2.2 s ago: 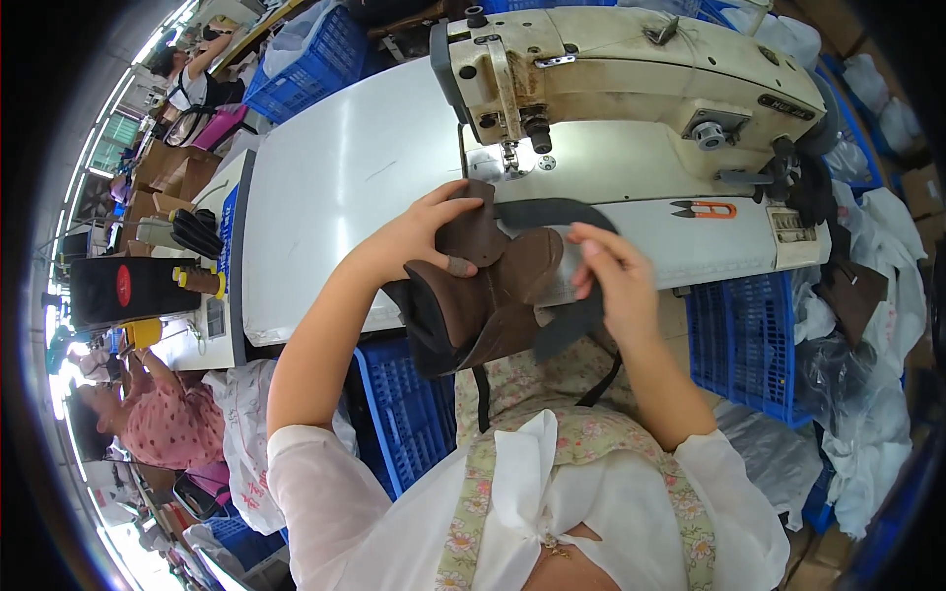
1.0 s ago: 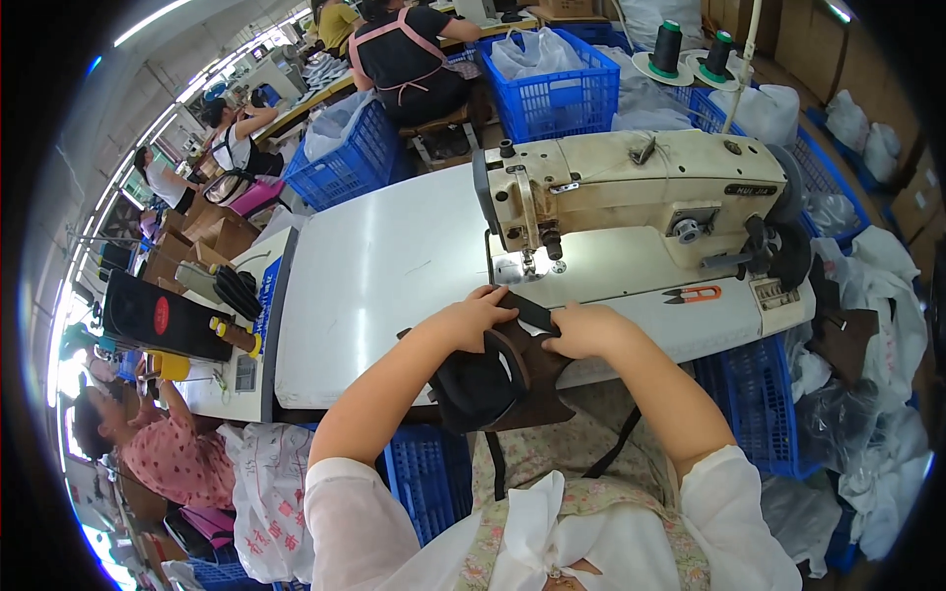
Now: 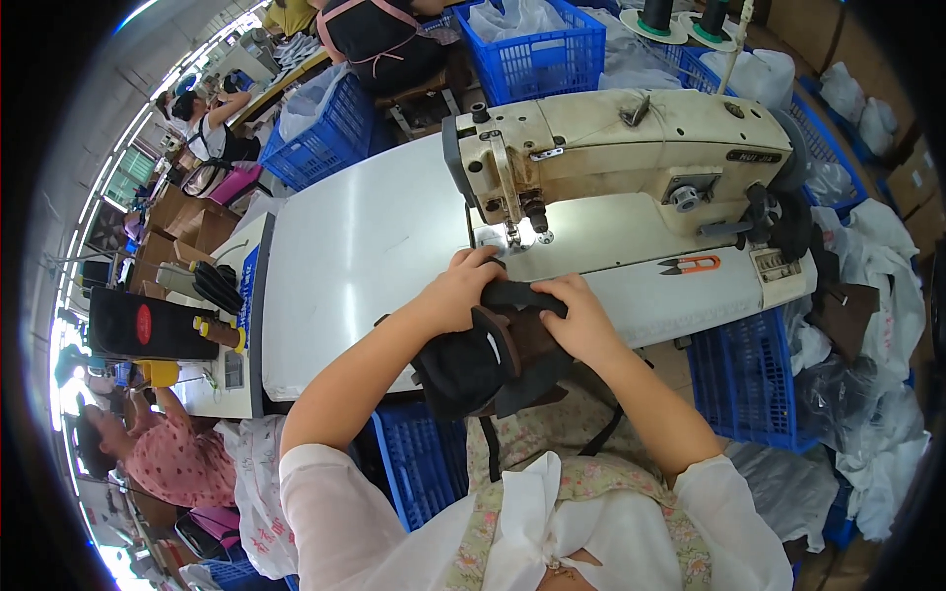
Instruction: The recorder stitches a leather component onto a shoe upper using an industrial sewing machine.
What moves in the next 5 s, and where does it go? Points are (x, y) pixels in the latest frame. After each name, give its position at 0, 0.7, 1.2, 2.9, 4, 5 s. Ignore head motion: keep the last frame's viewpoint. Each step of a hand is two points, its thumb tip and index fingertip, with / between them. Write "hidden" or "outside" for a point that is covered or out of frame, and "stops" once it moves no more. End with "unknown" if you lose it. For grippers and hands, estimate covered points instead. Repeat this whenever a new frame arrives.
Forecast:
left hand: (501, 325)/(502, 278) (490, 303)/(501, 317) (488, 328)/(486, 316) (390, 307)/(403, 305) (401, 301)/(402, 309) (486, 333)/(504, 310)

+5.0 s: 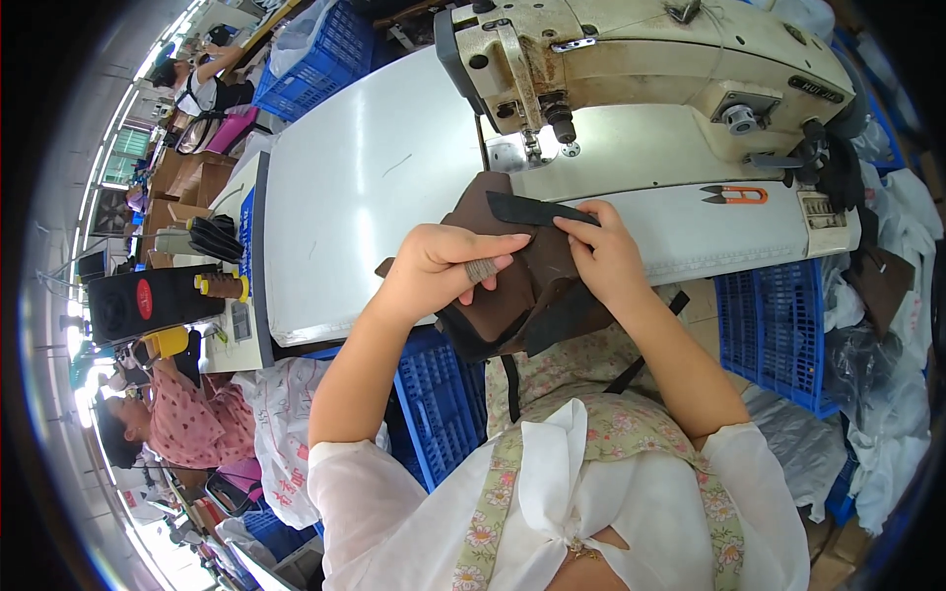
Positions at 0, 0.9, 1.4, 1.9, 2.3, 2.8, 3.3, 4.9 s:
brown leather shoe upper with black lining: (507, 284) (513, 279) (518, 276) (524, 258) (517, 261) (524, 257) (525, 261) (544, 262)
curved black leather strip: (576, 220) (577, 213) (591, 208) (595, 205) (604, 265) (599, 287) (599, 296) (636, 264)
left hand: (502, 266)/(523, 238) (499, 268)/(499, 238) (494, 251)/(495, 209) (506, 236)/(512, 200) (506, 239)/(513, 203) (519, 228)/(523, 196) (519, 227)/(528, 203) (529, 224)/(521, 183)
right hand: (574, 237)/(561, 220) (576, 231)/(562, 212) (580, 223)/(571, 202) (592, 223)/(585, 203) (559, 215)/(564, 201) (558, 203)/(566, 189) (565, 204)/(576, 204) (547, 184)/(572, 176)

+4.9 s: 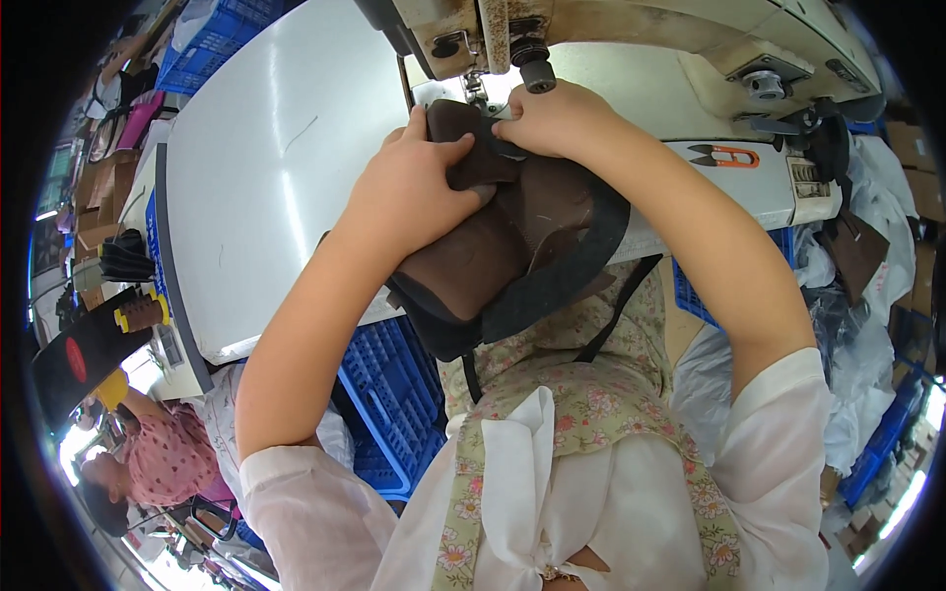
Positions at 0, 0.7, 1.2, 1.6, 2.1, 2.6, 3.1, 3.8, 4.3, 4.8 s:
brown leather shoe upper with black lining: (495, 233) (505, 226) (505, 207) (502, 197) (509, 197) (511, 195) (510, 192) (509, 191) (508, 192) (499, 203)
curved black leather strip: (606, 229) (615, 213) (612, 198) (610, 187) (611, 187) (606, 192) (606, 191) (604, 193) (603, 194) (593, 207)
left hand: (475, 190)/(462, 137) (483, 176)/(464, 132) (488, 162)/(464, 122) (484, 151)/(458, 114) (487, 151)/(463, 118) (486, 153)/(468, 126) (485, 156)/(467, 124) (484, 159)/(469, 126) (484, 159)/(470, 129) (493, 167)/(463, 135)
right hand: (495, 135)/(524, 123) (496, 124)/(523, 110) (493, 113)/(523, 100) (487, 109)/(520, 91) (495, 105)/(514, 89) (496, 109)/(527, 100) (504, 110)/(524, 98) (504, 109)/(524, 100) (500, 109)/(530, 101) (513, 138)/(505, 124)

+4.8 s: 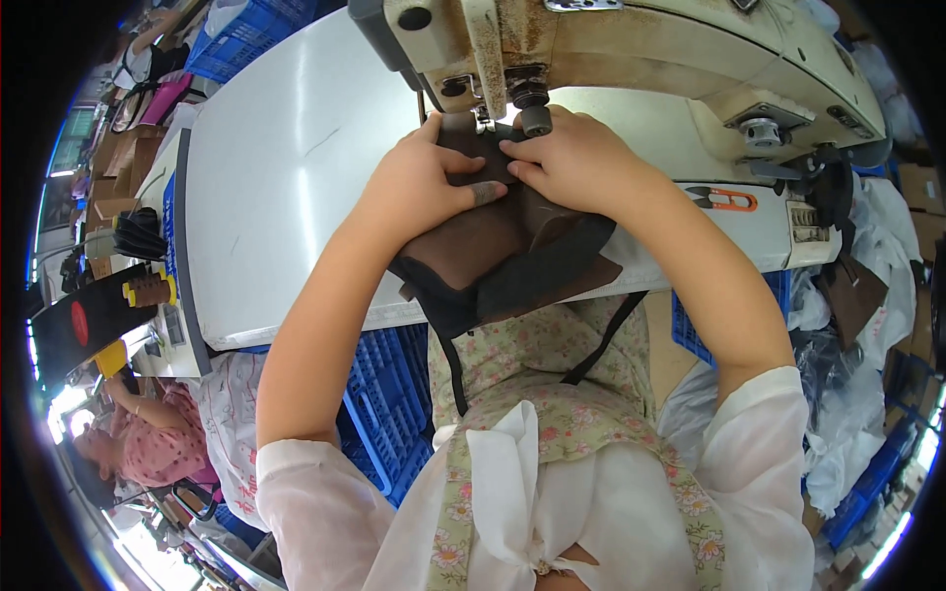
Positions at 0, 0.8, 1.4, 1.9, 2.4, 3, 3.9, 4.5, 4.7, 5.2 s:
brown leather shoe upper with black lining: (500, 229) (498, 223) (500, 215) (475, 207) (474, 199) (465, 196) (465, 189) (459, 185) (451, 180) (439, 165)
curved black leather strip: (588, 239) (582, 239) (578, 232) (565, 227) (553, 226) (534, 229) (544, 220) (522, 222) (511, 220) (496, 215)
left hand: (496, 195)/(472, 161) (499, 181)/(473, 154) (486, 219)/(466, 181) (491, 278)/(479, 211) (474, 255)/(467, 191) (446, 236)/(448, 183) (461, 219)/(454, 185) (429, 206)/(432, 170) (416, 197)/(419, 161) (400, 175)/(407, 142)
right hand: (518, 168)/(512, 154) (521, 171)/(521, 157) (521, 164)/(521, 151) (521, 174)/(523, 153) (514, 164)/(513, 138) (506, 160)/(513, 134) (535, 176)/(535, 154) (519, 181)/(526, 154) (507, 184)/(519, 154) (493, 191)/(514, 156)

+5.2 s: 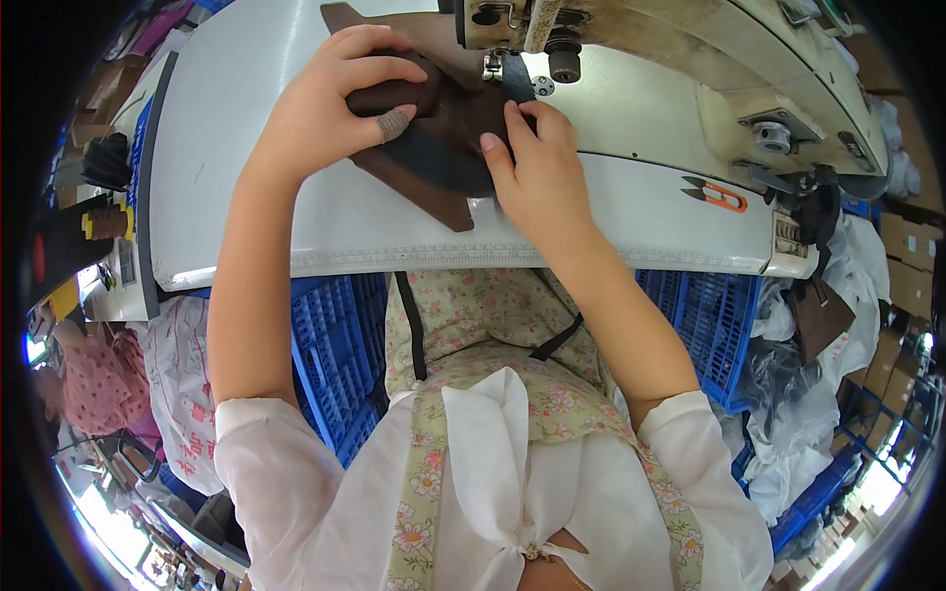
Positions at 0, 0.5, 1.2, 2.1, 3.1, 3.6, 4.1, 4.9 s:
brown leather shoe upper with black lining: (436, 106) (404, 86) (404, 74) (400, 74) (388, 93) (384, 90) stops
curved black leather strip: (485, 168) (511, 147) (509, 129) (513, 161) (516, 170) stops
left hand: (393, 109)/(409, 76) (461, 159)/(475, 126) (466, 161)/(456, 120) (473, 151)/(499, 110) (476, 141)/(493, 114) (471, 137)/(490, 124) (461, 135)/(485, 127) (463, 138)/(484, 130)
right hand: (486, 142)/(513, 112) (533, 173)/(520, 123) (539, 132)/(515, 110) stops

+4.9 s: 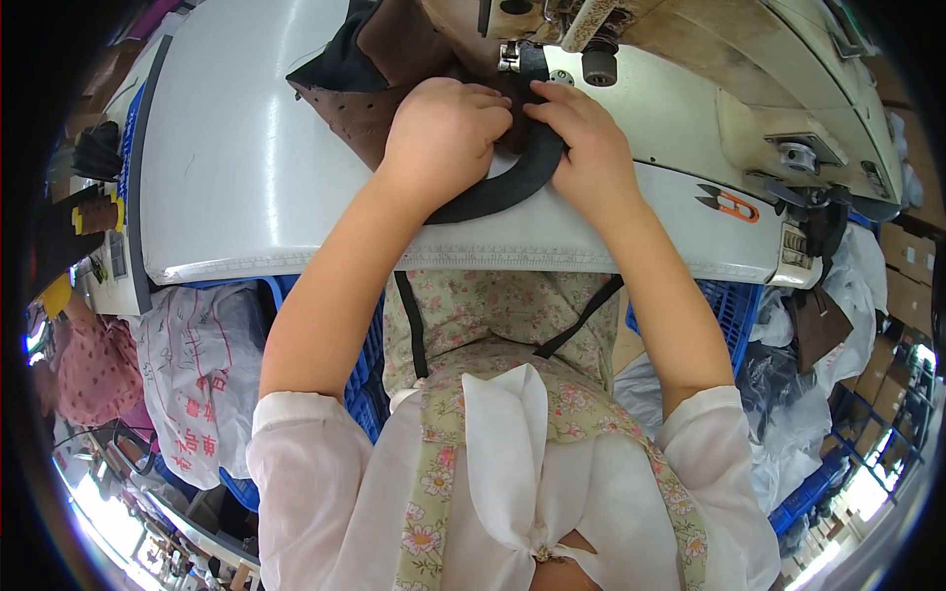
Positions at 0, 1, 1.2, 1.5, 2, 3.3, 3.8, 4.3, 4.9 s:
brown leather shoe upper with black lining: (393, 69) (397, 75) (398, 74) (399, 65) (397, 61) (392, 53) (398, 46) stops
curved black leather strip: (534, 167) (530, 165) (529, 164) (526, 159) (520, 158) (510, 156) (508, 149) (504, 149) (498, 148)
left hand: (475, 131)/(498, 123) (491, 133)/(503, 122) (490, 128)/(503, 119) (486, 122)/(501, 114) (470, 119)/(504, 114) (465, 104)/(488, 108) (458, 101)/(488, 104) (458, 104)/(476, 105) (459, 92)/(474, 99)
right hand: (550, 133)/(532, 110) (536, 126)/(536, 112) (537, 125)/(537, 111) (537, 122)/(537, 110) (550, 132)/(530, 105) (546, 132)/(526, 101) (535, 138)/(516, 105) (540, 139)/(517, 115) (528, 139)/(512, 112)

